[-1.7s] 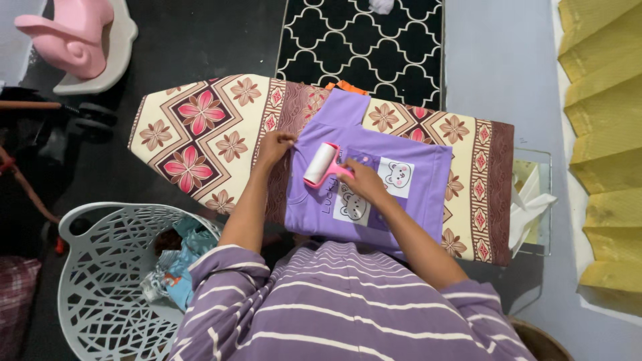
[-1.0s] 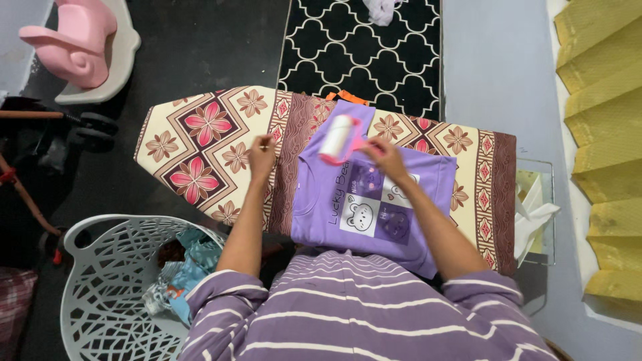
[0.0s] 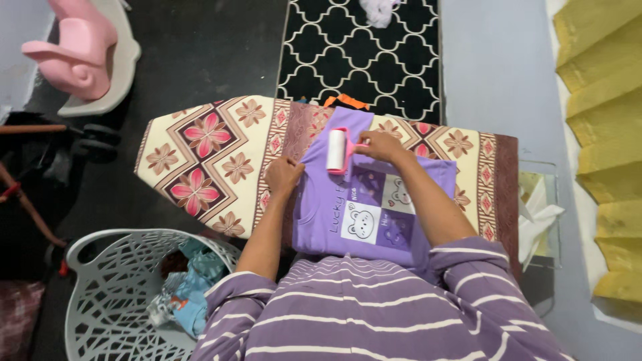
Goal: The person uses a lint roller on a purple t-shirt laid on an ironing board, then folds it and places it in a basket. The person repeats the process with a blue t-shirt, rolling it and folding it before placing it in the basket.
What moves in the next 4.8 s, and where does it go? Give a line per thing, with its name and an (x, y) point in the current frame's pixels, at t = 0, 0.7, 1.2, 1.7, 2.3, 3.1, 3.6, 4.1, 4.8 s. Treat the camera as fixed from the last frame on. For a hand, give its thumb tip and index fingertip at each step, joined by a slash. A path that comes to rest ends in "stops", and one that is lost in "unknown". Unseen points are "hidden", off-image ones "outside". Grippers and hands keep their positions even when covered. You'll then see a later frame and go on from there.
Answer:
purple t-shirt with bear print: (369, 201) (371, 195) (371, 195) (371, 195) (371, 195) (375, 198) (396, 186) (451, 38) (393, 149)
pink lint roller: (342, 150) (504, 177) (622, 214) (560, 235) (561, 222) (627, 283) stops
left hand: (300, 166)/(294, 166) (346, 172)/(345, 158) (367, 204)/(358, 160) unknown
right hand: (354, 152)/(361, 146) (456, 166)/(463, 164) (469, 177)/(478, 170) (465, 204)/(475, 198) (488, 195)/(495, 194) (442, 186)/(439, 188) (519, 162)/(501, 158) (583, 87)/(572, 80) (451, 187)/(456, 182)

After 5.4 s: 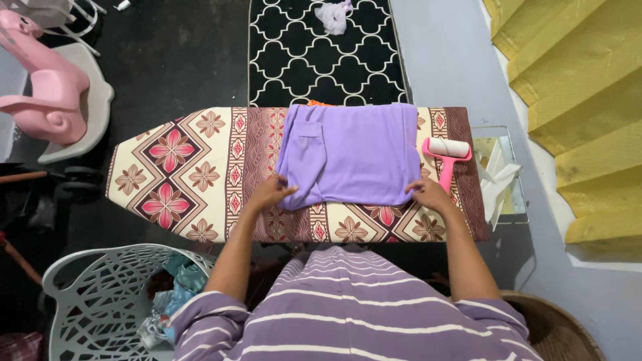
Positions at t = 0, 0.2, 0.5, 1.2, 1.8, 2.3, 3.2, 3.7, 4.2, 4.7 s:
purple t-shirt with bear print: (349, 153) (348, 154) (345, 159) (346, 159) (342, 158) (338, 163) (342, 156) (342, 160) (344, 166) (343, 165)
pink lint roller: (447, 156) (447, 156) (447, 156) (447, 156) (446, 135) (321, 156) (193, 119) (190, 126) (227, 169) (317, 185)
left hand: (295, 192)/(285, 183) (302, 186)/(295, 168) (278, 221)/(295, 220) (285, 140)/(277, 139) (276, 168)/(261, 164) (271, 188)/(257, 181) (275, 194)/(263, 187) (275, 197)/(265, 190) (271, 194)/(270, 189) (277, 199)/(275, 178)
right hand: (411, 196)/(406, 190) (405, 201)/(402, 195) (418, 201)/(409, 201) (409, 164)/(410, 154) (436, 178)/(453, 171) (369, 168)/(376, 167) (271, 141)/(281, 141) (329, 167)/(339, 164) (304, 180)/(312, 176) (371, 187)/(380, 185)

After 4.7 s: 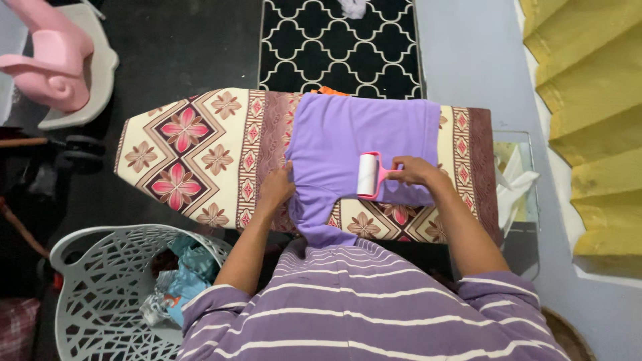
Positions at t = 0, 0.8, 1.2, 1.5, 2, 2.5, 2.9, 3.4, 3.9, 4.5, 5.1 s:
purple t-shirt with bear print: (359, 152) (354, 149) (354, 149) (354, 149) (354, 149) (354, 149) (354, 149) (354, 149) (353, 149) (357, 169) (359, 169)
pink lint roller: (373, 174) (452, 189) (362, 185) (388, 183) (438, 153) (409, 145) (437, 88) (406, 153) (426, 161) (418, 178) (434, 177)
left hand: (290, 183)/(289, 161) (345, 201)/(336, 163) (331, 189)/(321, 156) (333, 187)/(318, 158) (327, 172)/(306, 143) (315, 161)/(292, 137) (315, 162)/(291, 139) (312, 173)/(301, 152) (295, 169)/(276, 150) (288, 193)/(278, 172) (310, 176)/(309, 156)
right hand: (386, 177)/(396, 176) (457, 187)/(469, 182) (372, 188)/(380, 178) (398, 187)/(406, 176) (443, 166)/(446, 173) (404, 148)/(400, 155) (432, 95)/(431, 104) (401, 173)/(417, 165) (422, 191)/(430, 180) (417, 202)/(431, 197) (442, 183)/(445, 192)

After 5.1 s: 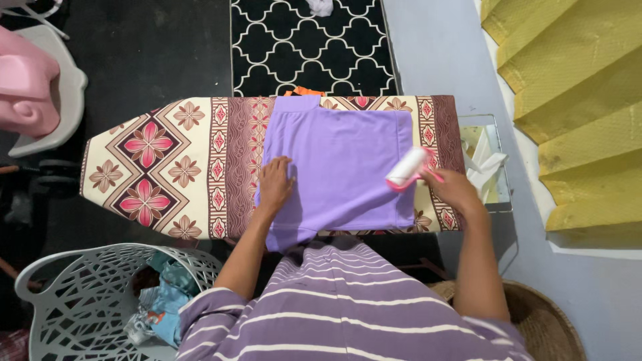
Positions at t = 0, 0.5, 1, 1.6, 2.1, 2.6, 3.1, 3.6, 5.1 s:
purple t-shirt with bear print: (339, 168) (337, 175) (335, 174) (334, 171) (340, 167) (331, 169) (327, 180) (336, 181) (330, 174)
pink lint roller: (412, 170) (351, 166) (328, 160) (399, 170) (452, 169) (414, 148) (376, 159) (285, 168) (416, 158)
left hand: (291, 179)/(288, 159) (270, 176)/(259, 169) (261, 177)/(252, 171) (256, 173)/(250, 164) (346, 181)/(345, 172) (411, 228)/(410, 224) (308, 187)/(307, 179) (266, 177)/(255, 171) (326, 178)/(314, 154)
right hand: (421, 175)/(425, 184) (359, 164)/(367, 172) (336, 158)/(343, 164) (409, 169)/(416, 177) (456, 168)/(470, 175) (419, 161)/(422, 163) (392, 164)/(393, 168) (294, 168)/(300, 164) (428, 157)/(435, 154)

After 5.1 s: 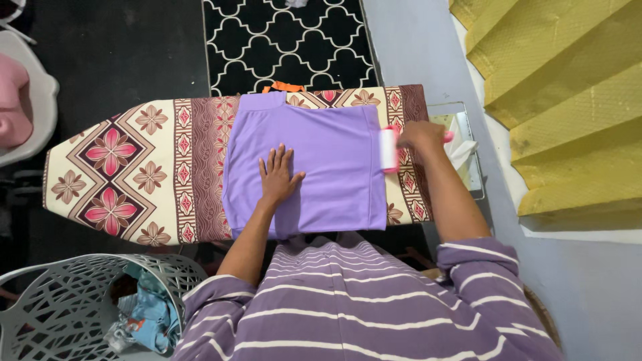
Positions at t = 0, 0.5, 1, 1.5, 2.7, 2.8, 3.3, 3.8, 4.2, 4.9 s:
pink lint roller: (391, 148) (340, 128) (273, 131) (266, 130) (383, 119) (348, 129) (384, 156) (405, 150) (409, 147) (409, 147)
left hand: (302, 174)/(289, 150) (233, 155)/(217, 149) (236, 154)/(232, 154) (228, 153)/(227, 156) (283, 158)/(274, 140) (283, 160)/(276, 142) (282, 169)/(276, 152) (312, 198)/(305, 186) (314, 240)/(310, 221) (234, 230)/(232, 218)
right hand: (403, 147)/(410, 143) (348, 129)/(355, 122) (274, 128)/(281, 125) (269, 126)/(275, 123) (386, 117)/(396, 119) (355, 127)/(364, 126) (391, 157)/(400, 157) (399, 162)/(417, 153) (339, 222)/(340, 208) (372, 211)/(370, 207)

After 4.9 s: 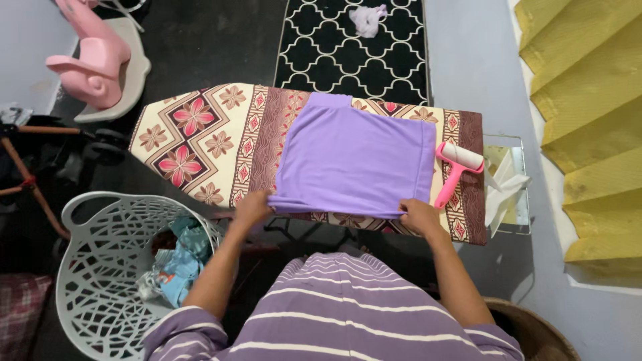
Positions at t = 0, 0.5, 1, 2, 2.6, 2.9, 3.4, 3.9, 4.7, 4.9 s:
purple t-shirt with bear print: (353, 162) (359, 142) (356, 144) (352, 152) (353, 151) (346, 153) (354, 155) (349, 154) (353, 156) (356, 155)
left hand: (271, 205)/(272, 194) (285, 124)/(267, 112) (285, 160)/(276, 150) (287, 172)/(283, 157) (298, 179)/(294, 157) (298, 179)/(289, 157) (297, 181)/(282, 157) (275, 183)/(280, 167) (281, 153)/(277, 146) (284, 133)/(280, 126)
right hand: (405, 217)/(404, 213) (419, 168)/(421, 165) (421, 178)/(432, 167) (295, 142)/(291, 127) (326, 104)/(337, 102) (325, 92)/(321, 88) (395, 171)/(388, 170) (381, 165)/(381, 155) (343, 124)/(349, 108) (338, 98)/(356, 92)

